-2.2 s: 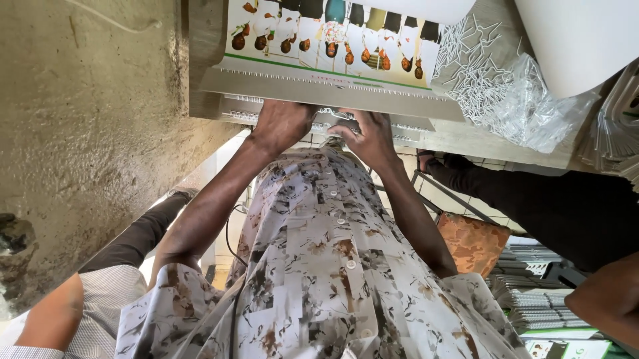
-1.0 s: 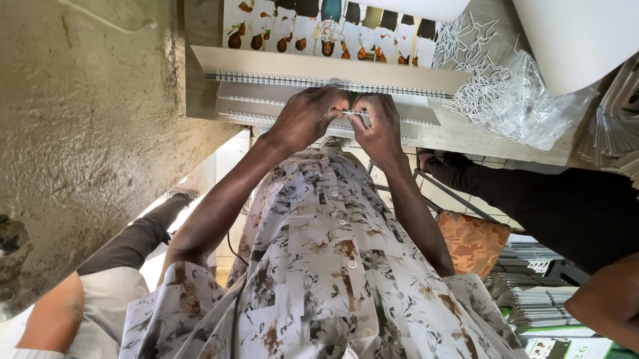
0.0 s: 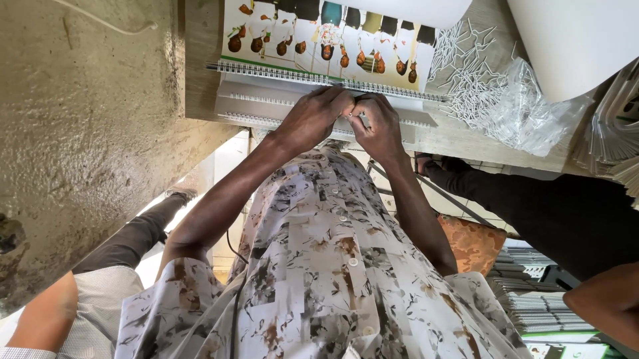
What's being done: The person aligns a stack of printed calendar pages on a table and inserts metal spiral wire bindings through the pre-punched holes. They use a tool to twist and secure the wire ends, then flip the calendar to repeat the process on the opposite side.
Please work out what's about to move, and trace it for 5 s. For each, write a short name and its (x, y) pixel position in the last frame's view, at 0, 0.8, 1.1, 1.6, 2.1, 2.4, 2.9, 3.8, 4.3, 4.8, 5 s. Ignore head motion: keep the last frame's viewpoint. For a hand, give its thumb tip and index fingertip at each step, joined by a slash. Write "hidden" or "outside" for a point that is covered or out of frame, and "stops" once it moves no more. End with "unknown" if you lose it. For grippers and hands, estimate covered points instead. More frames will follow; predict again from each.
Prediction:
spiral-bound photo calendar: (327, 45) outside outside outside outside outside (328, 53) stops
spiral-bound calendar: (321, 100) (347, 33) (345, 34) (345, 36) (348, 37) (347, 37) (325, 92) stops
spiral-bound calendar: hidden (322, 99) (322, 99) (322, 99) (322, 99) (322, 99) (325, 117) (322, 113) (319, 114) (317, 109) (318, 107)
white wire hanger hook: (355, 114) (362, 1) (360, 2) (359, 6) (363, 8) (361, 8) (337, 97) stops
white wire hanger hook: hidden hidden hidden hidden hidden (462, 112) (360, 119) (341, 123) (328, 121) (339, 123) (340, 121)
left hand: (336, 110)/(347, 108) (331, 71)/(358, 45) (338, 77)/(358, 45) (337, 82)/(356, 49) (328, 73)/(357, 51) (333, 79)/(355, 54) (311, 129)/(317, 121) (313, 114)/(308, 120) (298, 114)/(299, 124) (331, 115)/(328, 119) (332, 113)/(332, 118)
right hand: (348, 111)/(355, 114) (497, 51)/(495, 36) (495, 48)/(496, 41) (487, 60)/(479, 47) (512, 68)/(506, 63) (455, 97)/(451, 98) (370, 124)/(364, 123) (349, 125)/(352, 127) (332, 125)/(333, 128) (339, 121)/(340, 117) (341, 120)/(341, 119)

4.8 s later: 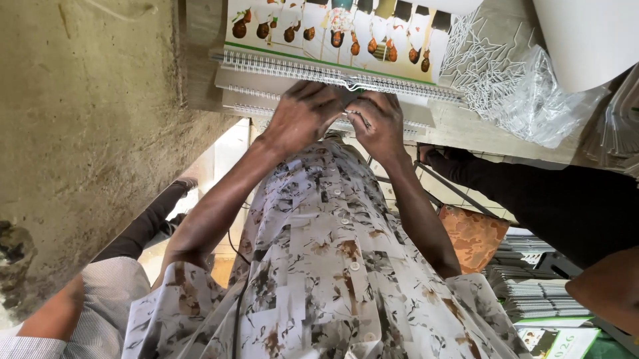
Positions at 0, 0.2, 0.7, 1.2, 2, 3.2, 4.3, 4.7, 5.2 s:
spiral-bound photo calendar: (335, 40) (335, 40) (335, 40) (335, 40) (349, 11) (338, 39) stops
spiral-bound calendar: (336, 81) (336, 81) (336, 81) (336, 81) (353, 43) hidden hidden hidden hidden
spiral-bound calendar: (326, 99) (326, 96) (328, 96) (326, 96) (346, 58) (339, 83) stops
white wire hanger hook: (348, 114) (349, 111) (354, 114) (358, 112) (371, 50) (349, 86) stops
white wire hanger hook: hidden hidden hidden hidden hidden (357, 114) (340, 111) (350, 118) (352, 111)
left hand: (341, 105)/(338, 109) (342, 103)/(341, 108) (339, 103)/(339, 106) (341, 100)/(342, 107) (353, 99)/(361, 74) (316, 105)/(315, 111) (313, 99)/(312, 106) (341, 105)/(342, 114) (336, 101)/(343, 112)
right hand: (348, 111)/(349, 107) (349, 109)/(350, 109) (352, 111)/(352, 109) (355, 105)/(355, 109) (508, 43)/(504, 51) (366, 116)/(363, 114) (341, 118)/(344, 106) (350, 113)/(352, 112) (354, 109)/(353, 109)

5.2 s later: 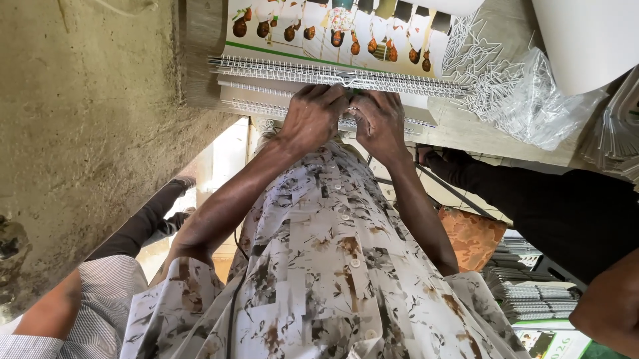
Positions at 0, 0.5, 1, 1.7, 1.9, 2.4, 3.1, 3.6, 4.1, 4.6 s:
spiral-bound photo calendar: (336, 38) (336, 38) (336, 38) outside outside outside (343, 6) (335, 40) stops
spiral-bound calendar: (326, 96) (324, 90) (327, 94) (349, 38) (352, 38) (358, 40) (345, 51) (333, 92) stops
spiral-bound calendar: hidden hidden hidden (324, 92) (324, 92) (324, 92) (324, 92) (330, 102) (328, 108) (326, 110)
white wire hanger hook: (351, 111) (360, 112) (360, 106) (359, 22) (357, 22) (358, 23) hidden hidden hidden hidden
white wire hanger hook: hidden hidden hidden hidden hidden hidden (372, 113) (357, 104) (354, 110) (347, 119)
left hand: (335, 100)/(342, 112) (337, 95)/(340, 108) (341, 100)/(340, 109) (353, 83)/(366, 54) (354, 85)/(367, 55) (355, 85)/(365, 57) (333, 112)/(345, 90) (310, 112)/(311, 111) (310, 112)/(309, 112) (312, 113)/(308, 122)
right hand: (353, 109)/(352, 108) (355, 107)/(355, 107) (356, 107)/(357, 103) (454, 82)/(453, 82) (457, 82)/(456, 95) (492, 96)/(481, 94) (387, 113)/(385, 112) (365, 110)/(366, 108) (362, 116)/(361, 113) (353, 125)/(352, 121)

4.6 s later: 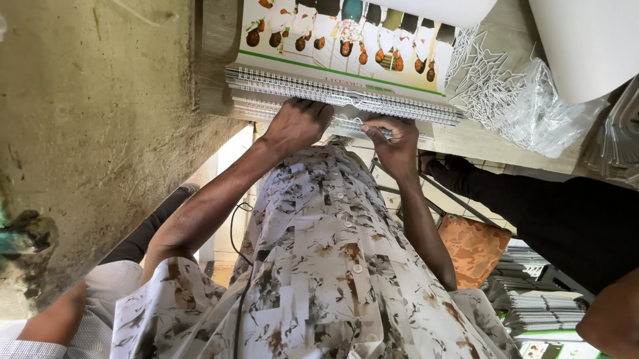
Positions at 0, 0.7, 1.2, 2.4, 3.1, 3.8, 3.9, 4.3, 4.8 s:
spiral-bound photo calendar: (345, 47) (345, 47) (345, 47) (353, 26) outside (372, 9) (371, 12) (350, 43) (350, 43)
spiral-bound calendar: (343, 100) (343, 100) (343, 100) (358, 72) hidden hidden hidden hidden hidden
spiral-bound calendar: (335, 113) (336, 112) (337, 103) (343, 88) (363, 37) (363, 41) (363, 45) (349, 93) (349, 93)
spiral-bound calendar: hidden hidden hidden hidden (340, 96) (340, 96) (340, 96) (338, 110) (341, 109)
white wire hanger hook: (356, 122) (343, 118) (363, 115) (374, 105) (366, 18) hidden hidden hidden hidden
white wire hanger hook: hidden hidden hidden hidden (466, 95) (389, 116) (380, 114) (362, 115) (362, 116)
left hand: (322, 116)/(317, 124) (318, 108)/(316, 117) (350, 112)/(347, 117) (363, 102)/(356, 97) (361, 67)/(372, 48) (359, 59)/(336, 78) (351, 89)/(337, 88) (321, 125)/(321, 117) (328, 109)/(320, 119)
right hand: (362, 128)/(361, 124) (345, 122)/(344, 121) (359, 113)/(361, 110) (364, 101)/(371, 101) (457, 87)/(460, 90) (403, 123)/(402, 116) (390, 121)/(388, 114) (371, 118)/(369, 118) (371, 117)/(368, 120)

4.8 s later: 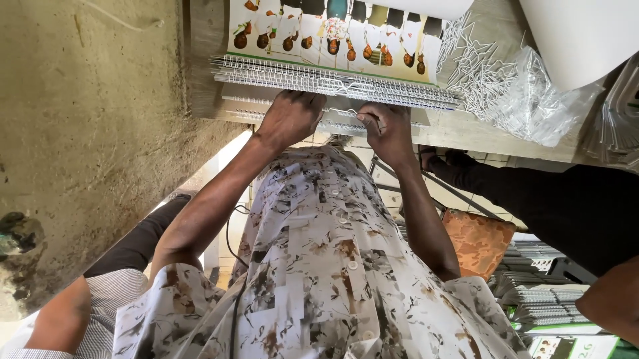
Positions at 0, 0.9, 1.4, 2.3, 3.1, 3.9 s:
spiral-bound photo calendar: (333, 42) (333, 42) (333, 42) (333, 42) (333, 42) (335, 15)
spiral-bound calendar: (335, 91) (335, 91) (335, 91) (335, 91) (335, 91) (338, 53)
spiral-bound calendar: (327, 106) (323, 108) (328, 104) (324, 105) (322, 104) (331, 67)
white wire hanger hook: (349, 112) (332, 114) (341, 111) (326, 108) (338, 118) hidden
left hand: (315, 107)/(308, 117) (304, 110)/(302, 119) (308, 101)/(307, 111) (306, 108)/(306, 115) (337, 116)/(331, 118) (330, 87)/(340, 90)
right hand: (358, 112)/(355, 115) (337, 115)/(335, 117) (351, 112)/(354, 112) (329, 113)/(330, 112) (346, 116)/(344, 115) (349, 92)/(350, 92)

